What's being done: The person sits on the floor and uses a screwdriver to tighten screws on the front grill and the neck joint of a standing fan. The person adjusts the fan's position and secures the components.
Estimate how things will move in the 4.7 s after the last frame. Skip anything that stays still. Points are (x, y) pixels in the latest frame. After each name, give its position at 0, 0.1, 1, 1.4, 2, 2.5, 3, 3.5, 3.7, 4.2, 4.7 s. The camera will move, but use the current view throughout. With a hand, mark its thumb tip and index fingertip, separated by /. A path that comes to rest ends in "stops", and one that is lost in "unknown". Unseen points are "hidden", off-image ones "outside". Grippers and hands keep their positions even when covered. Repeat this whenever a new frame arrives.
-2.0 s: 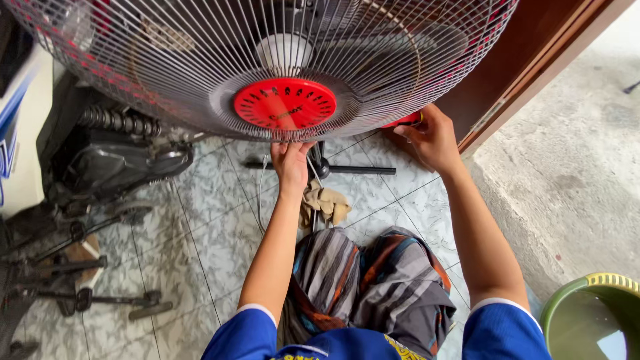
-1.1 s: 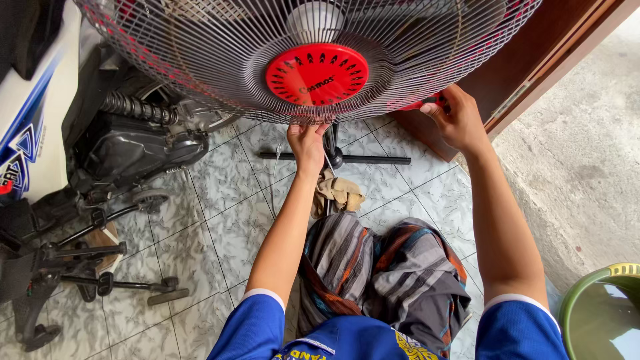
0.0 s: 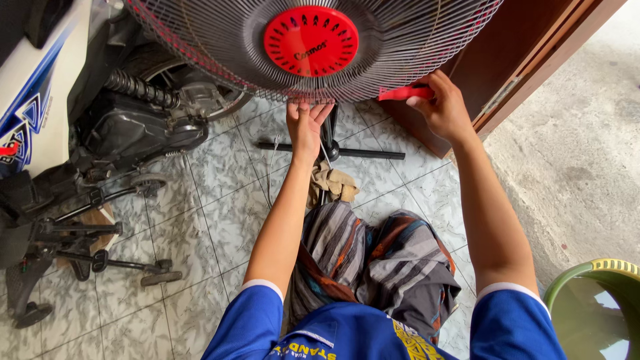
red-handled screwdriver: (396, 94) (395, 92) (396, 97) (395, 100) (397, 106) (393, 110) (397, 101) (395, 97) stops
standing fan with wire grill and red cap: (311, 42) (310, 39) (321, 42) (320, 43) (324, 44) (318, 41) (318, 45) (320, 47) stops
left hand: (303, 102)/(304, 97) (303, 104)/(305, 96) (308, 102)/(317, 98) (309, 103)/(318, 100) (308, 105)/(318, 102) (306, 106)/(315, 107) (305, 103)/(306, 112) (307, 104)/(314, 110) (305, 106)/(313, 109) (311, 108)/(309, 115) (305, 106)/(307, 118)
right hand: (407, 102)/(416, 85) (407, 97)/(417, 86) (401, 109)/(415, 93) (400, 103)/(411, 98) (404, 120)/(414, 99) (397, 116)/(404, 109) (406, 117)/(415, 95) (405, 99)/(410, 96) (404, 106)/(409, 97) (412, 92)/(420, 99) (411, 104)/(422, 91)

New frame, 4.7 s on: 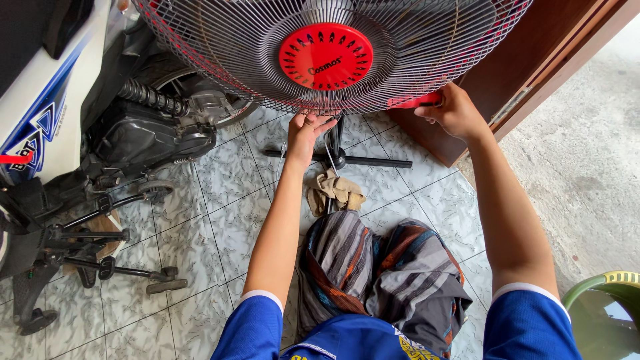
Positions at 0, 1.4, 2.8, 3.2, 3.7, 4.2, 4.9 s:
left hand: (311, 111)/(312, 123) (316, 111)/(320, 113) (317, 112)/(323, 103) (316, 113)/(320, 113) (317, 112)/(323, 107) (316, 112)/(319, 113) (318, 111)/(324, 103)
right hand: (416, 111)/(428, 98) (419, 100)/(428, 107) (424, 98)/(437, 104) (416, 115)/(431, 96) (419, 103)/(429, 110) (415, 117)/(429, 99) (416, 116)/(431, 99)

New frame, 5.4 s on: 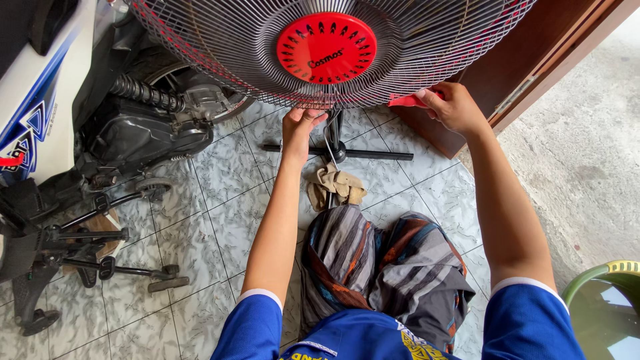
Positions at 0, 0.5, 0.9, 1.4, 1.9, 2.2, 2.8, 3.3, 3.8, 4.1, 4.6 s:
left hand: (313, 105)/(321, 98) (309, 108)/(315, 101) (308, 110)/(317, 101) (311, 110)/(320, 102) (310, 111)/(321, 106) (308, 110)/(319, 108) (307, 113)/(318, 108) (307, 112)/(320, 107) (308, 111)/(317, 112) (309, 110)/(317, 113) (310, 110)/(320, 100)
right hand: (419, 91)/(424, 101) (415, 109)/(435, 96) (414, 104)/(427, 108) (409, 105)/(426, 95) (408, 107)/(421, 111) (416, 107)/(425, 93) (412, 106)/(420, 88) (418, 95)/(426, 104) (415, 102)/(425, 76) (417, 102)/(427, 92) (420, 100)/(424, 89)

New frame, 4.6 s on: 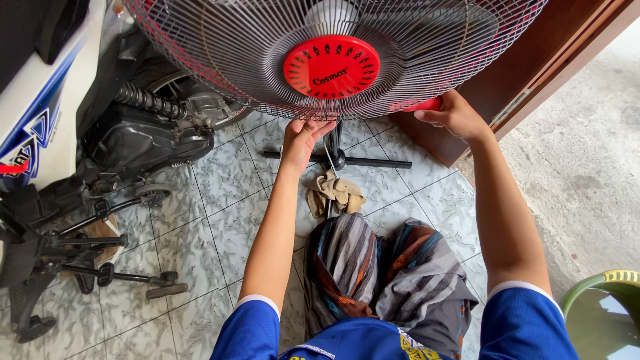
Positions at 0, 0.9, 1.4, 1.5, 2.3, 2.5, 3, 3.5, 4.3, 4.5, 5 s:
standing fan with wire grill and red cap: (331, 67) (311, 65) (302, 73) (298, 72) (312, 58) (315, 61) (312, 60) (312, 56) (307, 62) stops
left hand: (312, 120)/(322, 110) (312, 123)/(312, 124) (306, 118)/(312, 112) (305, 119)/(309, 119) (301, 116)/(306, 118) (300, 116)/(305, 109) (299, 114)/(298, 117) (297, 114)/(306, 113) (299, 116)/(303, 121) (298, 119)/(305, 114) (299, 120)/(303, 109)
right hand: (418, 112)/(423, 101) (418, 99)/(429, 97) (410, 108)/(415, 86) (409, 110)/(414, 87) (407, 112)/(427, 96) (405, 112)/(422, 99) (408, 102)/(419, 109) (408, 105)/(425, 106) (407, 106)/(415, 106) (405, 109)/(413, 108) (407, 105)/(427, 100)

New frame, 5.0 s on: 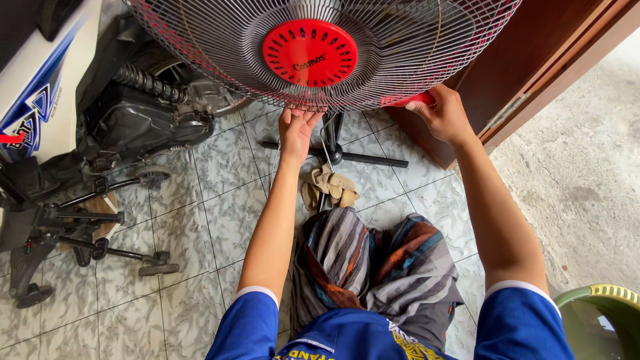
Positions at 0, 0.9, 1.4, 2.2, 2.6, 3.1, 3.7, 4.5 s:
left hand: (298, 112)/(303, 101) (296, 109)/(302, 107) (299, 107)/(308, 103) (297, 110)/(309, 103) (300, 110)/(310, 107) (306, 113)/(314, 106) (316, 108)/(321, 106) (321, 109)/(322, 104)
right hand: (406, 106)/(427, 102) (406, 104)/(418, 111) (405, 119)/(417, 102) (402, 120)/(415, 102) (402, 113)/(415, 109) (407, 123)/(421, 102) (403, 124)/(411, 108) (406, 124)/(416, 104)

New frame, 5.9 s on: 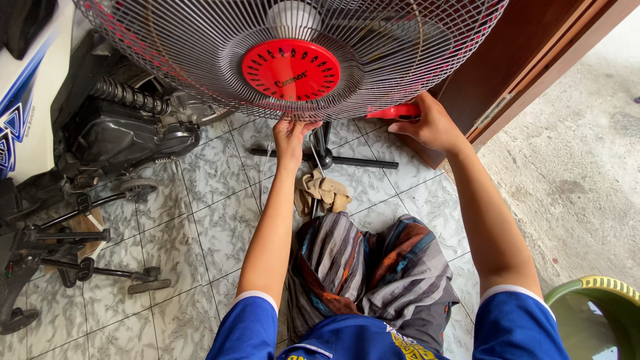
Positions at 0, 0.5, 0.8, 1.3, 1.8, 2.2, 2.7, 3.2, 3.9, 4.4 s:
standing fan with wire grill and red cap: (291, 70) (293, 74) (294, 73) (298, 76) (296, 74) (297, 73) (297, 71) (301, 68) (300, 72) (309, 68)
right hand: (391, 128)/(408, 107) (391, 124)/(406, 108) (391, 119)/(410, 116) (389, 128)/(410, 113) (390, 121)/(401, 119) (386, 126)/(401, 111) (385, 130)/(394, 107) (385, 124)/(398, 113) (383, 128)/(390, 118) (385, 124)/(395, 114)

